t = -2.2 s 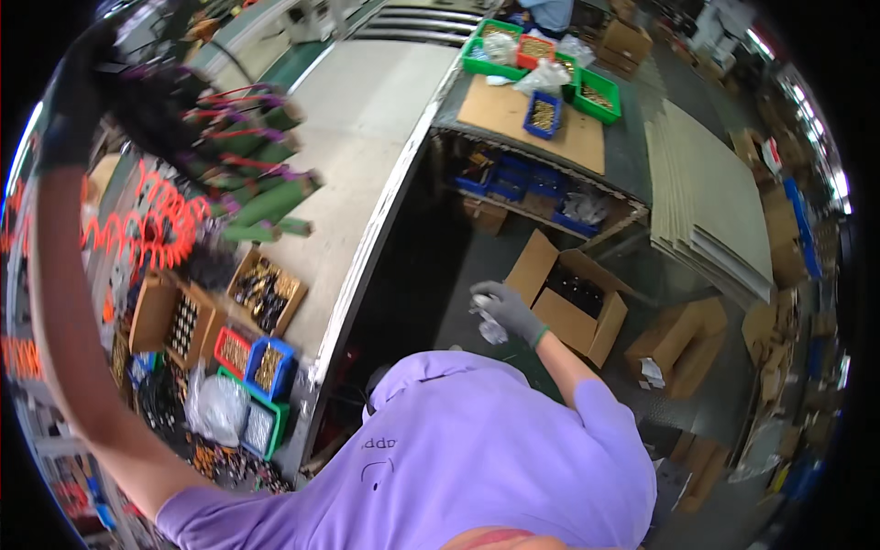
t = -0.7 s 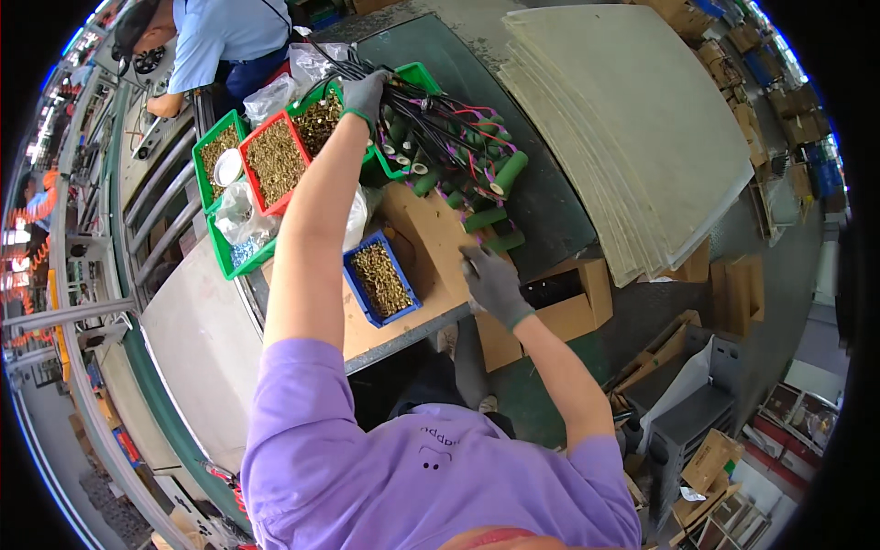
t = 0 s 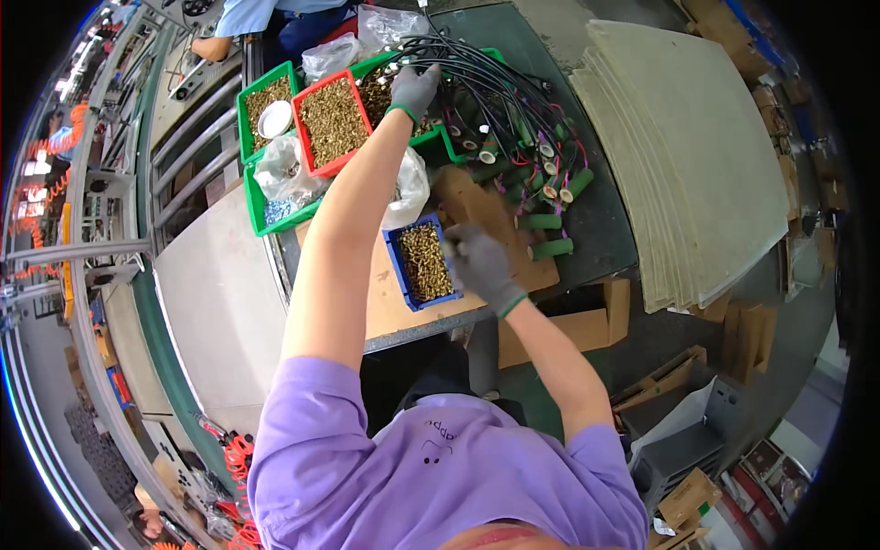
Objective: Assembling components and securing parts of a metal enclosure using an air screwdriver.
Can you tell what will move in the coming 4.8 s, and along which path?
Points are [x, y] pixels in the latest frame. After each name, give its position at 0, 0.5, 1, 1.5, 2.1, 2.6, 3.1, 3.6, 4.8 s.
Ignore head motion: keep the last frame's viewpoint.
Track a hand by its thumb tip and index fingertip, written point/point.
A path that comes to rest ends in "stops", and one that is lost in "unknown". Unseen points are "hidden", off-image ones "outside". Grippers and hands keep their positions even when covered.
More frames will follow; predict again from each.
bundle of black cables with green resistors: [506, 131] [512, 137] [505, 134] [507, 143] [512, 168] hidden hidden hidden hidden
black cable with orange coil: hidden hidden [546, 81] [569, 76] [731, 357] outside outside outside hidden
crumpled clear plastic scrap: hidden hidden hidden hidden [672, 447] outside hidden hidden hidden
left hand: [439, 66]/[420, 71] [539, 97]/[537, 76] [506, 141]/[503, 127] [503, 130]/[502, 117] [512, 131]/[508, 106] [600, 304]/[609, 288] [578, 484]/[577, 482] [571, 538]/[569, 535] outside
right hand: [453, 241]/[460, 234] [577, 133]/[581, 127] [554, 101]/[554, 88] [598, 133]/[604, 134] [693, 436]/[701, 422] outside outside outside outside

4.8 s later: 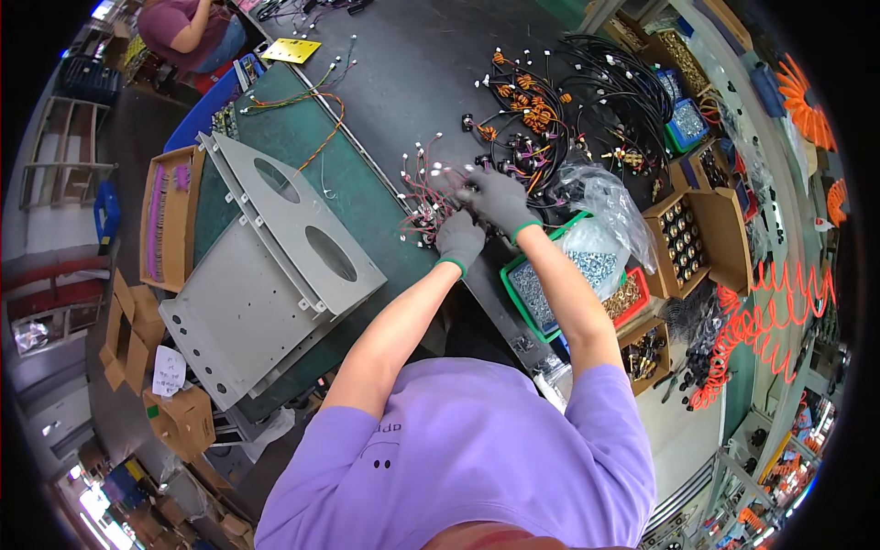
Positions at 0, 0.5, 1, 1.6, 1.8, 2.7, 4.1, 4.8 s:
bundle of red wires with black knobs: [435, 203] [434, 204] [438, 203] [440, 196] [442, 194] [435, 207] [440, 201] [445, 187]
green and white tag: hidden hidden hidden [471, 210] [473, 208] [437, 186] [479, 192] [527, 182]
left hand: [482, 219]/[469, 223] [462, 226]/[460, 225] [413, 206]/[405, 203] [460, 197]/[456, 199] [458, 200]/[456, 198] [416, 178]/[423, 179] [452, 199]/[459, 203] [453, 197]/[427, 180]
right hand: [465, 191]/[473, 182] [458, 202]/[460, 188] [460, 200]/[467, 188] [494, 166]/[498, 157] [480, 185]/[486, 174] [527, 195]/[543, 173] [485, 193]/[488, 189] [535, 185]/[536, 184]

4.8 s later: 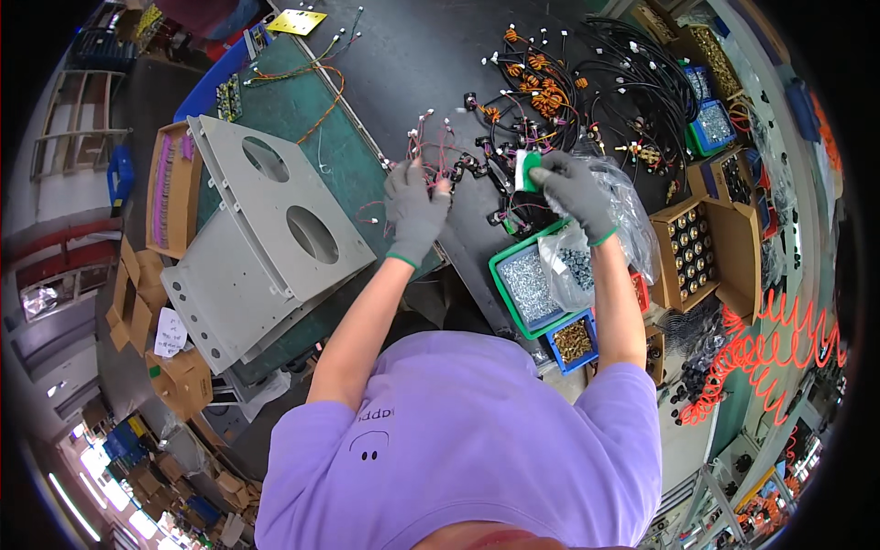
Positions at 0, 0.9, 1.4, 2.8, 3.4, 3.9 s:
crumpled clear plastic scrap: hidden hidden hidden [478, 244] [485, 229] [492, 217]
green and white tag: [527, 170] [482, 223] [457, 211] [419, 232] [438, 247] [433, 228]
left hand: [446, 180]/[421, 160] [473, 207]/[479, 201] [444, 195]/[452, 189] [418, 209]/[423, 205] [437, 218]/[443, 209] [428, 205]/[434, 203]
right hand: [534, 175]/[537, 173] [515, 205]/[514, 199] [497, 192]/[495, 186] [443, 228]/[440, 219] [454, 205]/[450, 202] [477, 181]/[472, 181]

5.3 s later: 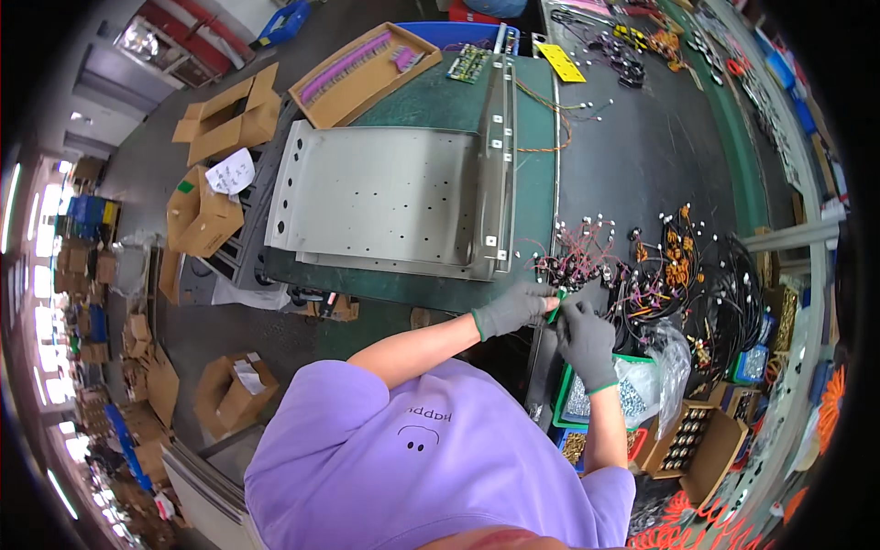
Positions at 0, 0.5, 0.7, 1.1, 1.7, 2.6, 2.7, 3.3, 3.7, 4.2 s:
crumpled clear plastic scrap: hidden [460, 331] [345, 296] [222, 253] hidden hidden hidden hidden hidden hidden
green and white tag: [555, 305] [464, 307] [354, 280] [224, 246] hidden hidden hidden hidden hidden hidden
gray L-shaped metal enclosure panel: [392, 192] [392, 192] [392, 192] [392, 192] [392, 192] [341, 194] [310, 195] [288, 190] [295, 183] [435, 533]
left hand: [554, 301]/[563, 303] [463, 297]/[471, 296] [394, 290]/[406, 284] [221, 255]/[227, 248] [202, 194]/[200, 195] [275, 172]/[282, 166] [259, 172]/[267, 167] [273, 128]/[287, 119] [295, 115]/[313, 98] [421, 448]/[441, 458]
right hand: [562, 321]/[566, 309] [463, 299]/[466, 291] [375, 261]/[379, 245] [241, 260]/[252, 248] [432, 196]/[435, 168] [399, 240]/[420, 201] [344, 271]/[356, 229] [263, 245]/[252, 220] [188, 292]/[197, 258] outside

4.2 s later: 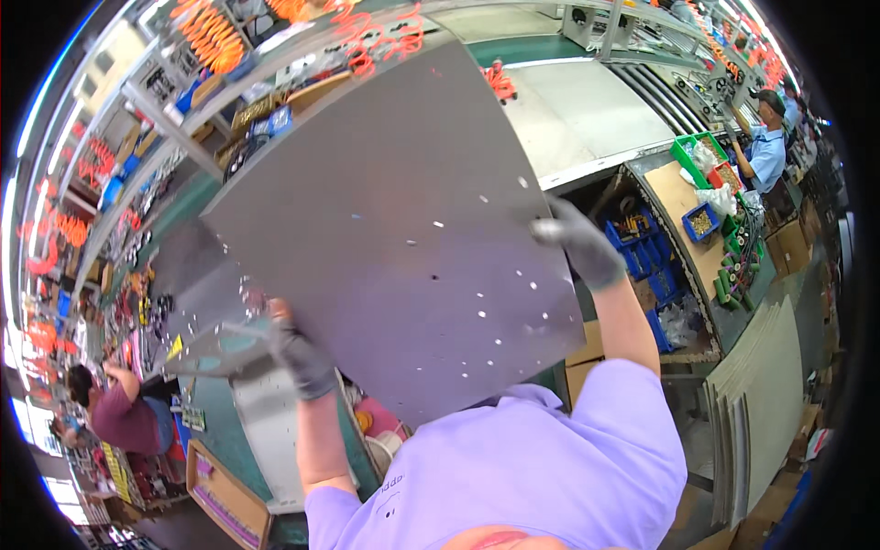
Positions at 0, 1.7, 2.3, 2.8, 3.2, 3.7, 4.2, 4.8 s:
gray L-shaped metal enclosure panel: [399, 234] [513, 142] stops
tangled orange coiled air hose: [374, 34] [374, 34] [396, 55] [366, 57] stops
red air screwdriver with coiled hose: hidden [496, 66] [496, 66] [496, 66] [497, 72] [481, 67] [464, 62] [464, 62]
teal-handled pliers: hidden [458, 102] [458, 102] [458, 102] [458, 102] [456, 103] [474, 94] [520, 84]
left hand: [277, 304]/[289, 287] [478, 154]/[460, 140] [396, 30]/[390, 27] [432, 72]/[429, 66] [454, 117]/[443, 115] [441, 106]/[436, 106] [460, 94]/[460, 98] [460, 115]/[457, 104]
right hand: [538, 237]/[508, 205] [548, 146]/[548, 138] [465, 67]/[462, 67] [503, 91]/[512, 91] [503, 96]/[509, 96] [460, 34]/[457, 39] [482, 93]/[462, 85] [528, 91]/[529, 83]

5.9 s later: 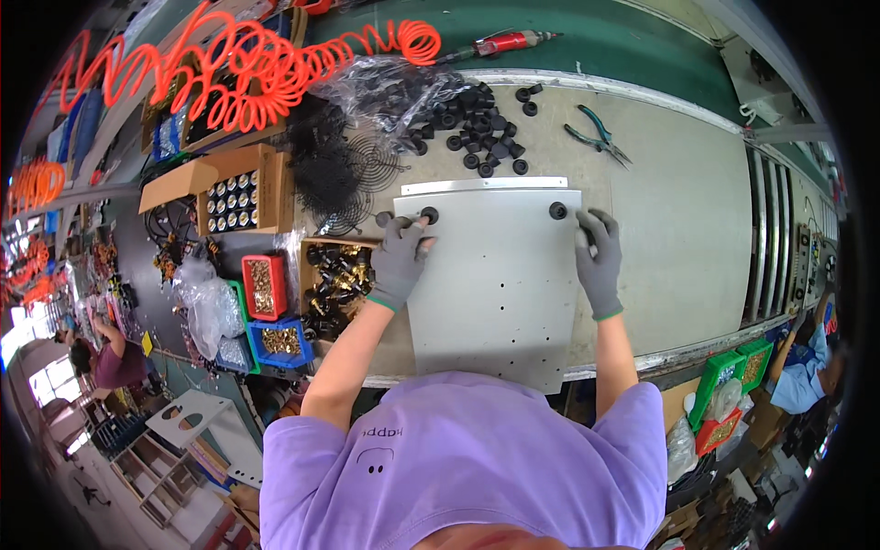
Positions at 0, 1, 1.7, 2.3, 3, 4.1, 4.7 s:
cardboard tray of brass and black connectors: [337, 289] [337, 289] [341, 291] [352, 288] [386, 254] [551, 46] [514, 56]
left hand: [430, 238]/[420, 219] [439, 288]/[432, 288] [363, 329]/[374, 334] [378, 331]/[386, 332] [350, 284]/[358, 278] [502, 40]/[497, 41] [448, 48]/[432, 48]
right hand: [577, 235]/[582, 214] [539, 336]/[545, 323] [379, 247]/[381, 223] [372, 240]/[381, 232] [477, 236]/[492, 243] [599, 60]/[604, 70] [566, 72]/[580, 70]

